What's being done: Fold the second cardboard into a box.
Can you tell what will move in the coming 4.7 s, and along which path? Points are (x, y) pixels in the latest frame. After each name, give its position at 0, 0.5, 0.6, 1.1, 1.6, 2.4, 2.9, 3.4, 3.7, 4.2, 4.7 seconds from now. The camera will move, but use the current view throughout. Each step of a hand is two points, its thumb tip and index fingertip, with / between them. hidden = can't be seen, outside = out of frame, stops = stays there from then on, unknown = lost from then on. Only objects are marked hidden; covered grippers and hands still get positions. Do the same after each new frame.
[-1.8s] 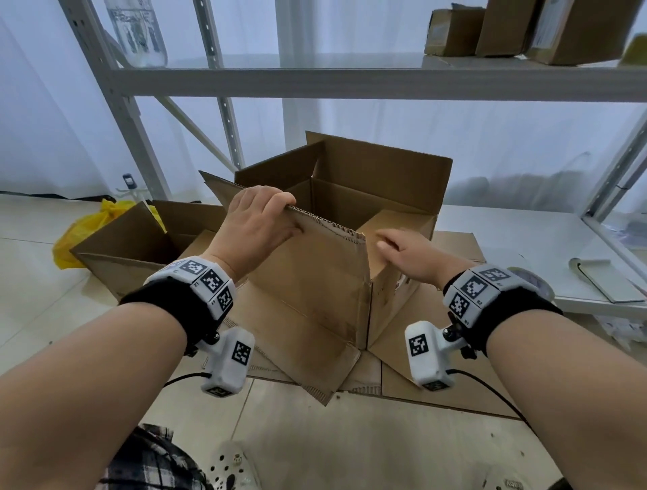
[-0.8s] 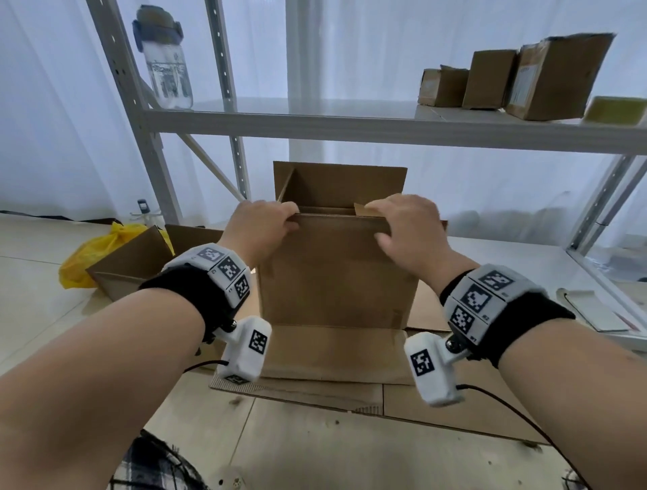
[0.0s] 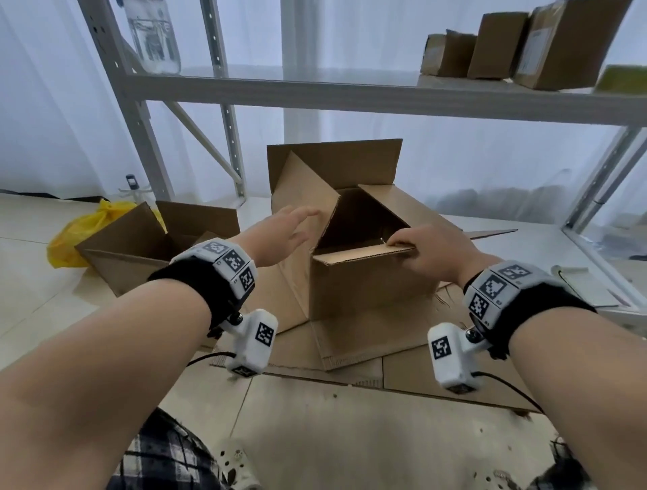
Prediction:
large brown cardboard box: (356, 258) (360, 257) (358, 258) (357, 258) (363, 255) (359, 255) (360, 252) (366, 260) (365, 260) (365, 261) (360, 278)
left hand: (310, 232)/(319, 208) (317, 276)/(322, 221) (315, 276)/(322, 225) (317, 284)/(322, 233) (336, 233)/(317, 237) (338, 236)/(333, 221) (329, 221)/(325, 170) (311, 210)/(317, 211) (336, 230)/(320, 217) (331, 227)/(316, 214) (327, 233)/(310, 220)
right hand: (398, 254)/(383, 246) (414, 243)/(390, 255) (409, 243)/(385, 250) (402, 242)/(385, 243) (396, 209)/(405, 197) (376, 219)/(370, 201) (359, 234)/(365, 221) (362, 233)/(366, 220) (366, 231)/(372, 218) (407, 218)/(434, 203) (398, 235)/(422, 211)

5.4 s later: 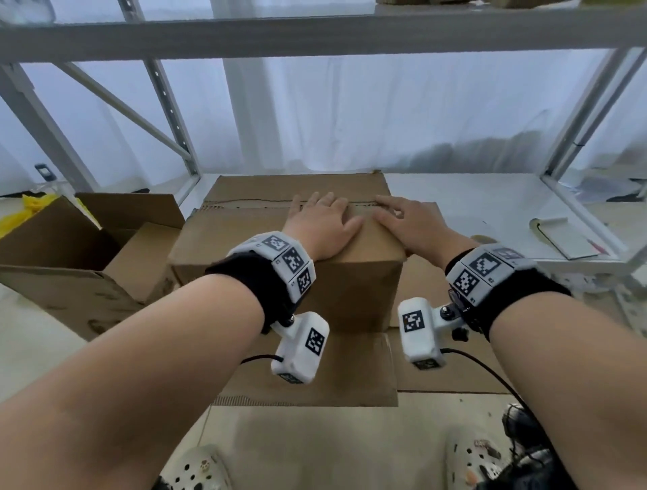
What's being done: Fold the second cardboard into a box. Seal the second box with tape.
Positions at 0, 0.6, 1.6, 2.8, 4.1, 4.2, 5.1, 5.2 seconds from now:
large brown cardboard box: (298, 268) (289, 252) (300, 267) (299, 276) stops
yellowish packing tape roll: hidden (487, 257) (356, 143) (276, 174) (290, 165) (289, 167) (263, 173) (270, 169)
left hand: (362, 216)/(346, 196) (412, 213)/(398, 201) (318, 260)/(309, 205) (282, 162)/(288, 167) (293, 186)/(295, 178) (290, 181)/(291, 180) (258, 148)/(267, 161) (267, 154)/(260, 163)
right hand: (374, 207)/(374, 195) (483, 258)/(484, 256) (371, 159)/(366, 151) (286, 183)/(282, 187) (303, 154)/(300, 166) (300, 159)/(297, 165) (285, 185)/(279, 187) (295, 177)/(287, 180)

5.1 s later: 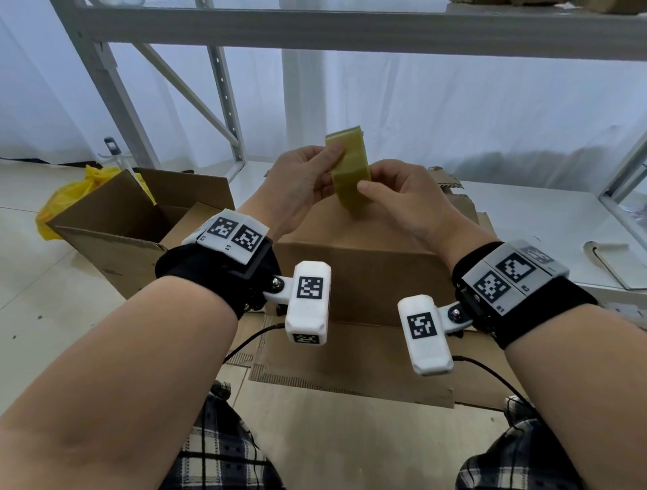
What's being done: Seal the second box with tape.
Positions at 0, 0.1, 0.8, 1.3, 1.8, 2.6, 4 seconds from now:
yellowish packing tape roll: (349, 167) (355, 164) (359, 194) (362, 192) (357, 188) (370, 206) (373, 205)
left hand: (339, 142)/(344, 155) (347, 148)/(335, 157) (344, 171)/(346, 167) (345, 181)/(342, 184) (334, 176)/(332, 183) (365, 158)/(369, 160) (367, 156)/(365, 164)
right hand: (359, 181)/(353, 182) (370, 174)/(362, 176) (367, 184)/(350, 186) (350, 189)/(355, 204) (357, 188)/(354, 201) (389, 159)/(374, 167) (390, 154)/(373, 167)

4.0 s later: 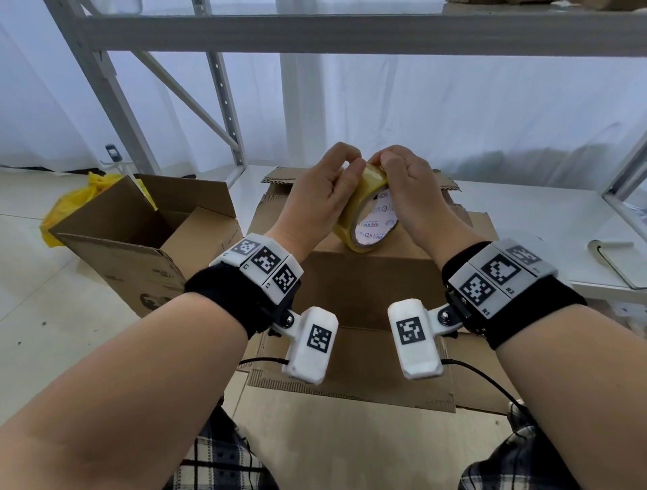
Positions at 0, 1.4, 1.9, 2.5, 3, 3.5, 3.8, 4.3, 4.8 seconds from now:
yellowish packing tape roll: (368, 207) (361, 192) (361, 196) (357, 200) (358, 201) (355, 199) (355, 198) (357, 197) (361, 188)
left hand: (360, 159)/(360, 167) (372, 160)/(359, 161) (376, 163)/(362, 164) (371, 164)/(359, 170) (374, 168)/(360, 171) (370, 166)/(359, 171) (369, 164)/(359, 171) (372, 163)/(358, 167) (366, 148)/(349, 135)
right hand: (385, 156)/(368, 169) (392, 148)/(383, 137) (389, 147)/(386, 133) (386, 144)/(382, 131) (388, 148)/(383, 134) (386, 140)/(385, 131) (391, 144)/(388, 133) (386, 133)/(385, 124) (381, 125)/(369, 139)

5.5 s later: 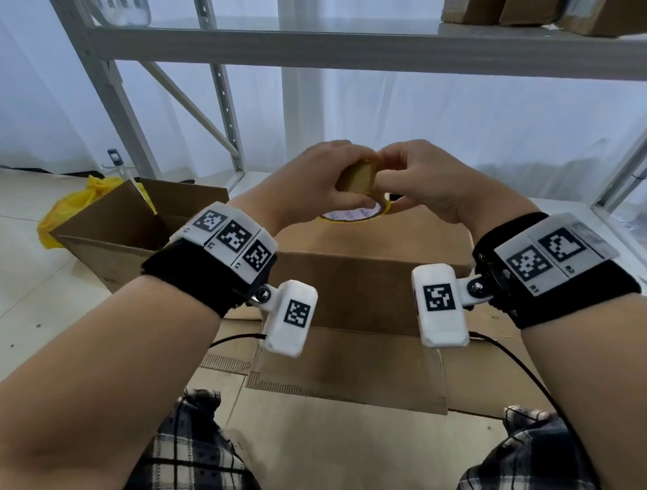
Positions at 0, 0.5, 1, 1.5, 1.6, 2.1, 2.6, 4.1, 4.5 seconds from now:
yellowish packing tape roll: (356, 192) (339, 191) (360, 193) (367, 192) (366, 194) (365, 189) (369, 189) (408, 212) (342, 175)
left hand: (376, 197)/(379, 148) (361, 196)/(356, 151) (378, 145)/(365, 137) (388, 140)/(376, 137) (387, 141)/(373, 145) (384, 139)/(371, 141) (380, 139)/(358, 151) (378, 176)/(387, 146) (364, 150)/(336, 122)
right hand: (373, 184)/(358, 180) (347, 179)/(343, 178) (386, 111)/(362, 154) (396, 112)/(376, 154) (396, 113)/(375, 157) (391, 110)/(371, 153) (387, 106)/(366, 155) (410, 114)/(389, 178) (390, 114)/(382, 138)

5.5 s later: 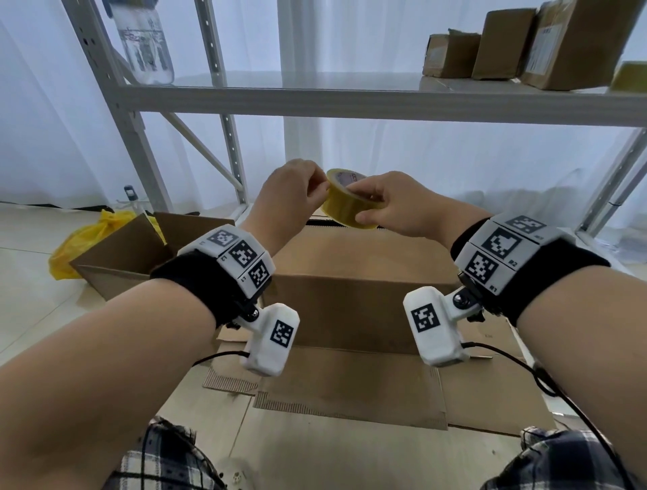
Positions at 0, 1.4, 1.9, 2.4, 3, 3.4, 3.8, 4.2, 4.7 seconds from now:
large brown cardboard box: (357, 301) (357, 301) (357, 301) (357, 301) (357, 301) (351, 293) (367, 304) stops
yellowish packing tape roll: (353, 199) (355, 197) (365, 198) (364, 208) (340, 184) (350, 201) (362, 217) (357, 223) (329, 238)
left hand: (325, 178)/(323, 177) (314, 182)/(314, 182) (327, 188)/(316, 186) (320, 195)/(318, 197) (303, 186)/(297, 181) (299, 250)/(299, 204) (313, 255)/(304, 229) (320, 259)/(308, 238) (305, 257)/(299, 242)
right hand: (352, 218)/(335, 191) (334, 176)/(349, 178) (339, 185)/(339, 157) (337, 197)/(334, 185) (325, 172)/(329, 175) (341, 190)/(339, 194) (349, 216)/(346, 216) (342, 188)/(340, 195) (295, 217)/(294, 223)

